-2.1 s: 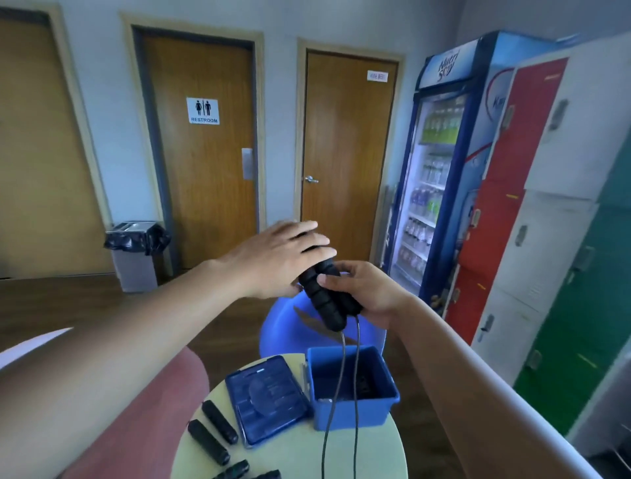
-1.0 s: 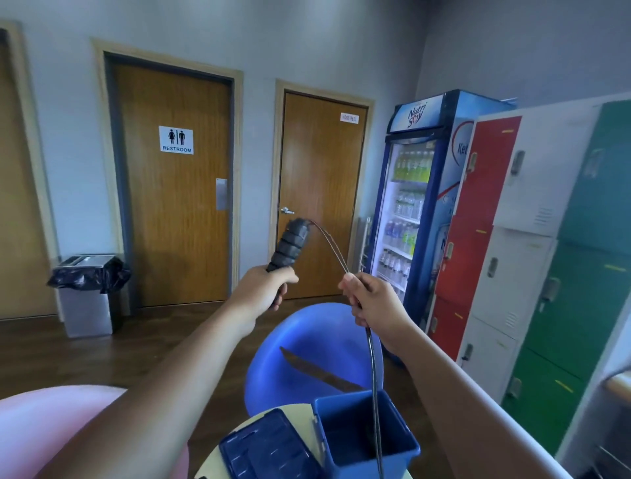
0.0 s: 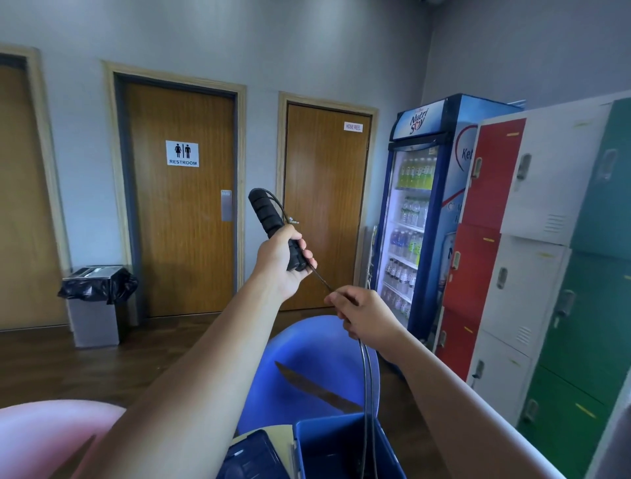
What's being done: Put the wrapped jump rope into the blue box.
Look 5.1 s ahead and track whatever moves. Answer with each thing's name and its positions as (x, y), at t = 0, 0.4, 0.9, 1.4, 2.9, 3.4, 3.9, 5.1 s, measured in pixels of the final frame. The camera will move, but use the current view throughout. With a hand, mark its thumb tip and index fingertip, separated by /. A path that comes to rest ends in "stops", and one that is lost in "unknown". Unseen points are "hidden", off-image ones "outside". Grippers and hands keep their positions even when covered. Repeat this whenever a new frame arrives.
black-handled jump rope: (276, 227) (276, 243) (317, 310) (318, 267) (339, 303) (328, 249) (320, 263) (324, 297)
left hand: (305, 240)/(301, 242) (292, 244)/(267, 252) (311, 321)/(307, 304) (318, 269)/(314, 271) (313, 320)/(332, 294) (324, 249)/(324, 259) (321, 252)/(310, 261) (308, 287)/(309, 290)
right hand: (333, 294)/(325, 305) (339, 316)/(342, 320) (349, 287)/(351, 295) (349, 289)/(342, 299) (358, 282)/(358, 316) (366, 277)/(352, 282) (341, 306)/(334, 315) (347, 282)/(350, 313)

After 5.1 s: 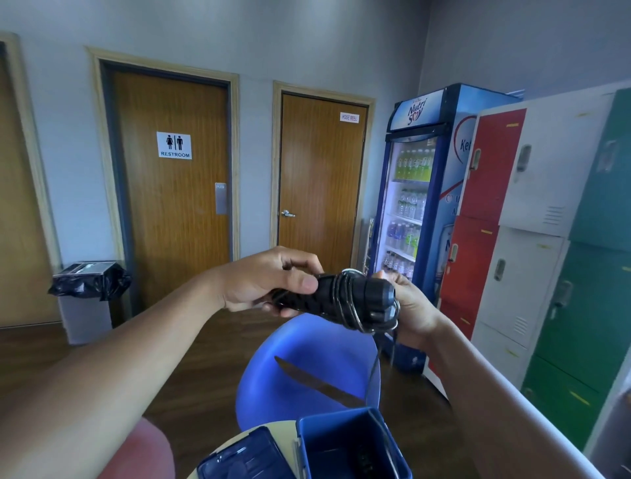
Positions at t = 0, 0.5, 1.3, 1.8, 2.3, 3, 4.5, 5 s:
black-handled jump rope: (335, 297) (338, 272) (321, 244) (313, 293) (336, 337) (319, 342) (314, 266) (339, 308)
left hand: (323, 289)/(321, 291) (330, 263)/(327, 272) (314, 232)/(326, 254) (311, 287)/(304, 285) (318, 298)/(322, 305) (311, 300)/(312, 312) (311, 262)/(306, 257) (321, 290)/(324, 263)
right hand: (357, 280)/(361, 313) (353, 290)/(352, 295) (344, 285)/(335, 300) (340, 276)/(345, 300) (348, 287)/(358, 307) (340, 305)/(338, 312) (336, 299)/(340, 309) (342, 277)/(350, 290)

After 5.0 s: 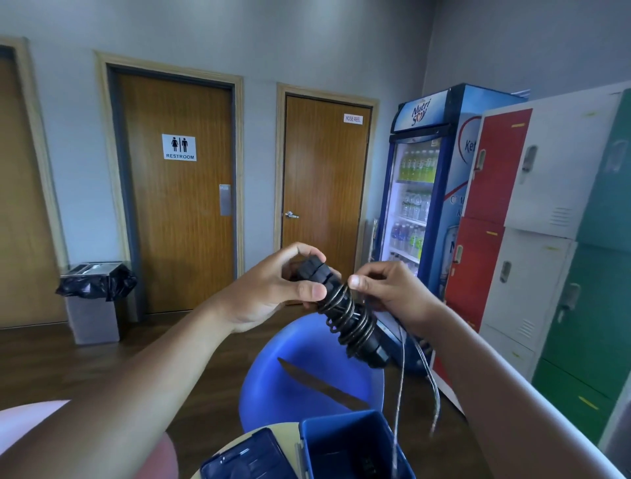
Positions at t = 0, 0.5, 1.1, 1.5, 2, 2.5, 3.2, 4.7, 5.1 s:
black-handled jump rope: (341, 310) (298, 309) (297, 312) (320, 304) (309, 304) (299, 312) (297, 300) (302, 299) (303, 292)
left hand: (324, 292)/(326, 265) (310, 257)/(309, 267) (298, 250)/(312, 285) (324, 307)/(332, 277) (307, 301)/(320, 281) (311, 305)/(320, 283) (327, 310)/(311, 266) (308, 278)/(309, 263) (300, 262)/(312, 255)
right hand: (345, 279)/(353, 292) (323, 289)/(321, 308) (329, 297)/(332, 303) (348, 288)/(347, 291) (343, 301)/(341, 307) (331, 295)/(333, 301) (318, 280)/(319, 281) (333, 274)/(340, 269) (334, 278)/(335, 266)

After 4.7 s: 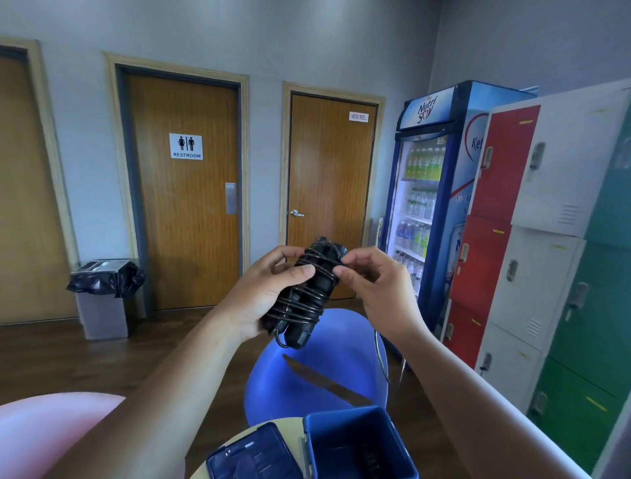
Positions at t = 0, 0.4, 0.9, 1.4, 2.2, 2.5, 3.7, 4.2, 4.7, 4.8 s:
black-handled jump rope: (305, 293) (305, 286) (304, 298) (299, 294) (295, 303) (297, 304) (304, 318) (306, 317) (300, 320) (300, 323)
left hand: (311, 273)/(312, 258) (302, 257)/(315, 250) (326, 304)/(330, 266) (293, 274)/(318, 255) (310, 262)/(326, 265) (321, 277)/(325, 268) (313, 299)/(332, 268) (313, 294)/(324, 273) (319, 296)/(319, 271) (323, 296)/(312, 274)
right hand: (335, 269)/(341, 264) (336, 273)/(337, 261) (326, 282)/(324, 273) (334, 262)/(332, 242) (331, 274)/(329, 257) (327, 272)/(325, 257) (339, 277)/(342, 279) (352, 279)/(357, 287) (341, 291)/(337, 279) (341, 290)/(335, 276)

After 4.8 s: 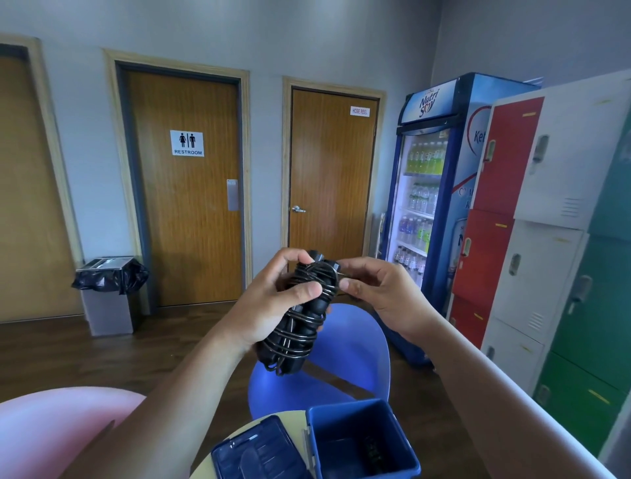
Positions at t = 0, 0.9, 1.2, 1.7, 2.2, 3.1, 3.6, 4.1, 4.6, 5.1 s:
black-handled jump rope: (301, 315) (298, 315) (304, 320) (307, 316) (299, 311) (295, 285) (292, 278) (313, 277) (305, 275) (305, 275)
left hand: (323, 289)/(312, 267) (329, 281)/(312, 274) (339, 292)/(317, 282) (345, 290)/(318, 265) (330, 280)/(308, 268) (285, 221)/(283, 244) (289, 218)/(290, 231) (313, 226)/(309, 234) (277, 217)/(305, 230) (286, 221)/(303, 239)
right hand: (342, 283)/(335, 269) (340, 259)/(342, 268) (337, 253)/(347, 263) (337, 269)/(357, 281) (326, 269)/(332, 275) (306, 256)/(302, 258) (299, 254)/(298, 249) (326, 256)/(320, 250) (324, 239)/(312, 253) (324, 220)/(300, 242)

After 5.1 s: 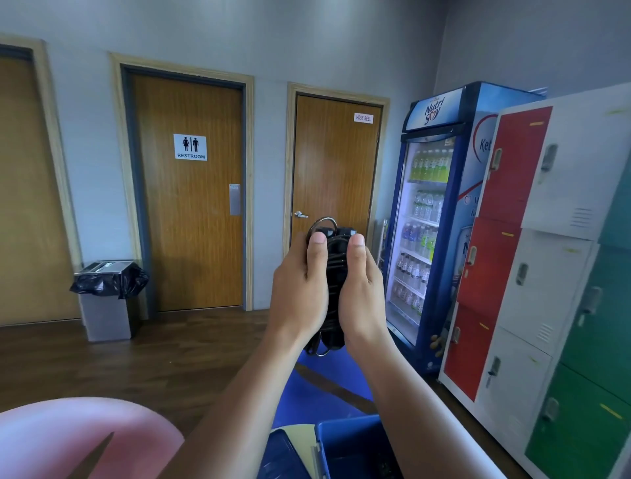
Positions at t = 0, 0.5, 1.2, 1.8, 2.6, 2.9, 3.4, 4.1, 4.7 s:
black-handled jump rope: (332, 290) (329, 298) (331, 307) (331, 316) (334, 306) (337, 298) (326, 304) (323, 321) (330, 317)
left hand: (313, 232)/(330, 252) (316, 246)/(333, 230) (341, 262)/(337, 269) (357, 265)/(346, 278) (347, 243)/(352, 260) (349, 229)/(352, 243) (337, 236)/(352, 250) (322, 235)/(337, 264) (324, 237)/(327, 267)
right hand: (355, 232)/(325, 254) (352, 246)/(325, 264) (361, 262)/(341, 268) (368, 265)/(346, 274) (367, 242)/(351, 247) (366, 240)/(347, 261) (359, 240)/(342, 265) (341, 260)/(324, 273) (352, 251)/(330, 257)

